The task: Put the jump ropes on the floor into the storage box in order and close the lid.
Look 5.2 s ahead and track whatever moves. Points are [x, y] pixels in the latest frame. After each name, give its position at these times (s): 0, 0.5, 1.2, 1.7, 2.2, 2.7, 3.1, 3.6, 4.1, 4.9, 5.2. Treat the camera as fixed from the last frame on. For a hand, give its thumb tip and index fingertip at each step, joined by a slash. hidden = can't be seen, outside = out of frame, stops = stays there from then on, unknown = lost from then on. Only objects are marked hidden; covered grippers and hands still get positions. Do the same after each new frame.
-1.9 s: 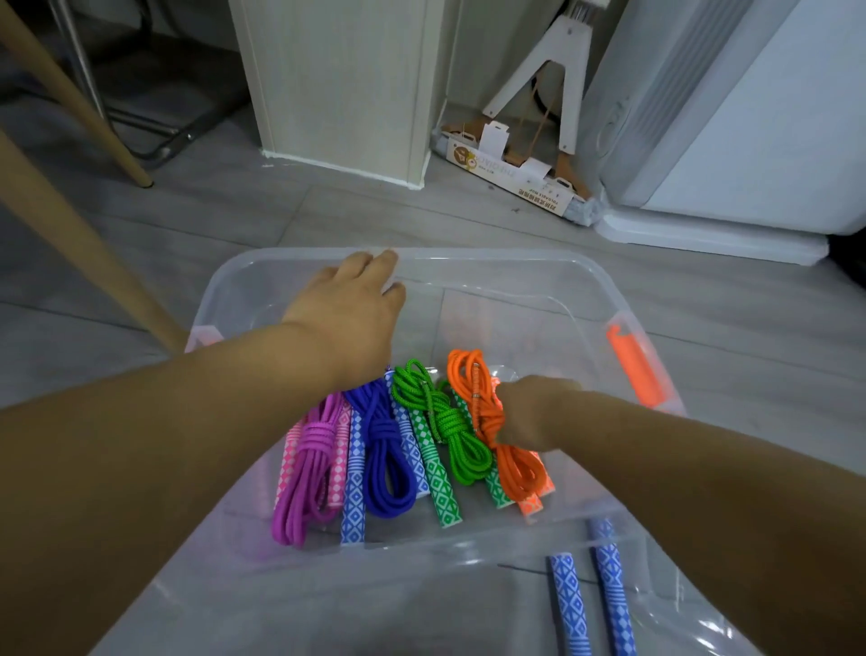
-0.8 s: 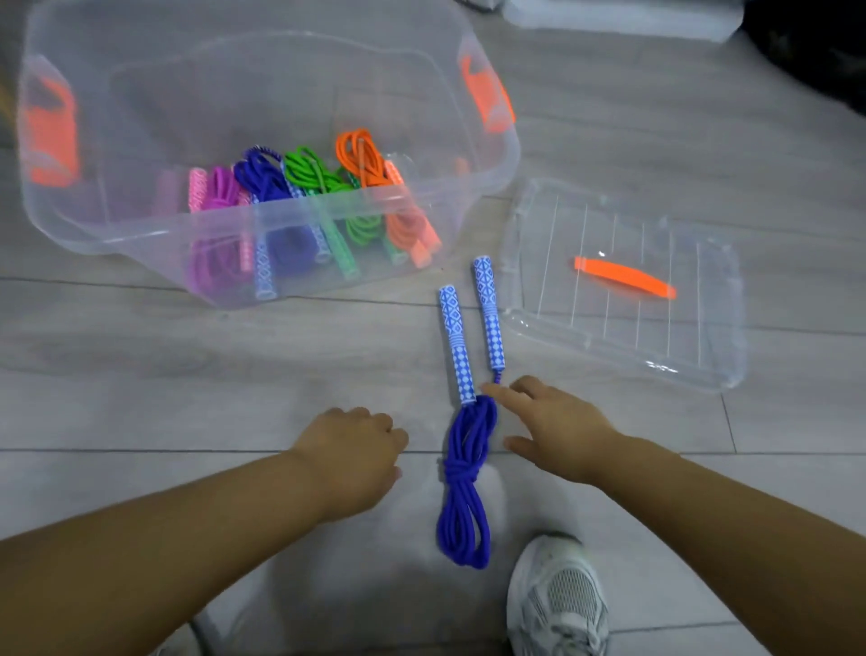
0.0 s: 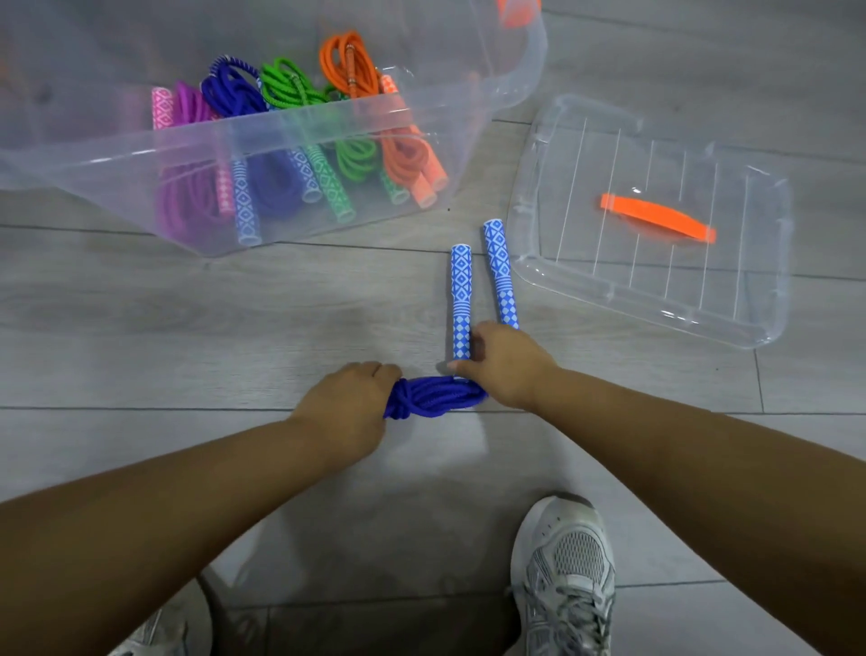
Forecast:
blue jump rope with patterned handles: [436, 385] [400, 387] [306, 371] [346, 368] [338, 358] [380, 349] [394, 265] outside [302, 115] [303, 172] [303, 172]
left hand: [380, 407]/[395, 377] [384, 408]/[387, 345] [300, 401]/[262, 365] [349, 389]/[318, 389] [300, 394]/[306, 384] [271, 402]/[278, 382] [210, 316]/[222, 286] outside outside [165, 136]/[162, 156] [192, 201]/[147, 224]
right hand: [441, 362]/[467, 352] [486, 356]/[447, 324] [458, 316]/[451, 302] [411, 350]/[412, 326] [333, 430]/[366, 339] [412, 388]/[386, 321] [436, 332]/[406, 203] outside [287, 123]/[321, 73] [360, 123]/[372, 140] [391, 218]/[388, 206]

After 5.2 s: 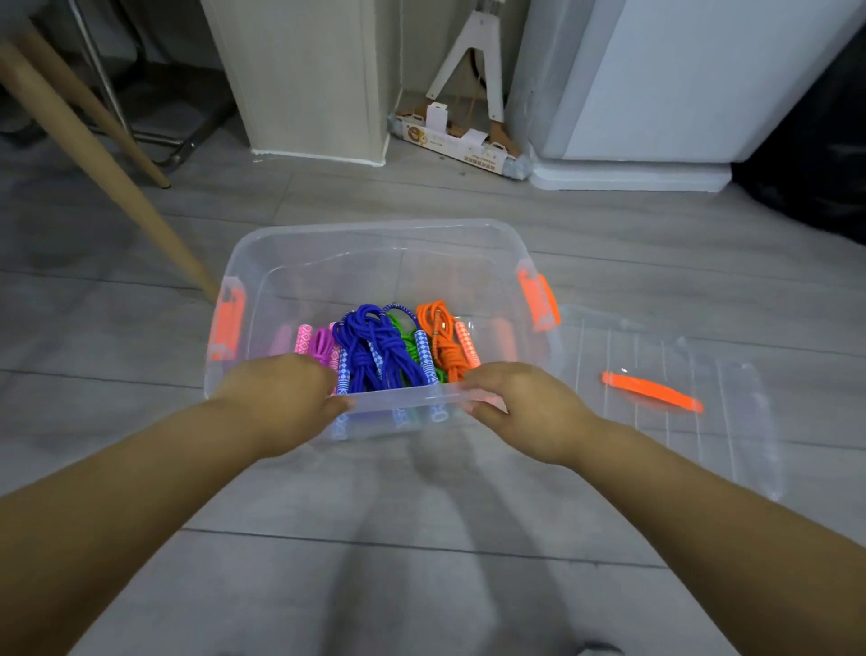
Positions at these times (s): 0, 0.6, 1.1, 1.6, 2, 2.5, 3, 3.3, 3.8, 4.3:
clear lid with orange handle: [656, 399] [656, 399] [636, 399] [665, 414] [756, 371] [609, 281] [389, 299] [386, 305] [391, 308] [392, 311]
left hand: [356, 389]/[324, 399] [648, 417]/[622, 408] [578, 413]/[562, 370] [576, 407]/[571, 375] [655, 355]/[637, 316] [432, 325]/[418, 257] [195, 376]/[187, 333] [206, 377]/[200, 340] [230, 368]/[217, 337] [227, 331]/[212, 315]
right hand: [463, 400]/[459, 391] [746, 450]/[738, 458] [753, 474]/[778, 456] [824, 509]/[828, 497] outside outside [580, 335]/[585, 329] [554, 340]/[561, 337] [548, 343]/[552, 334] [525, 308]/[547, 291]

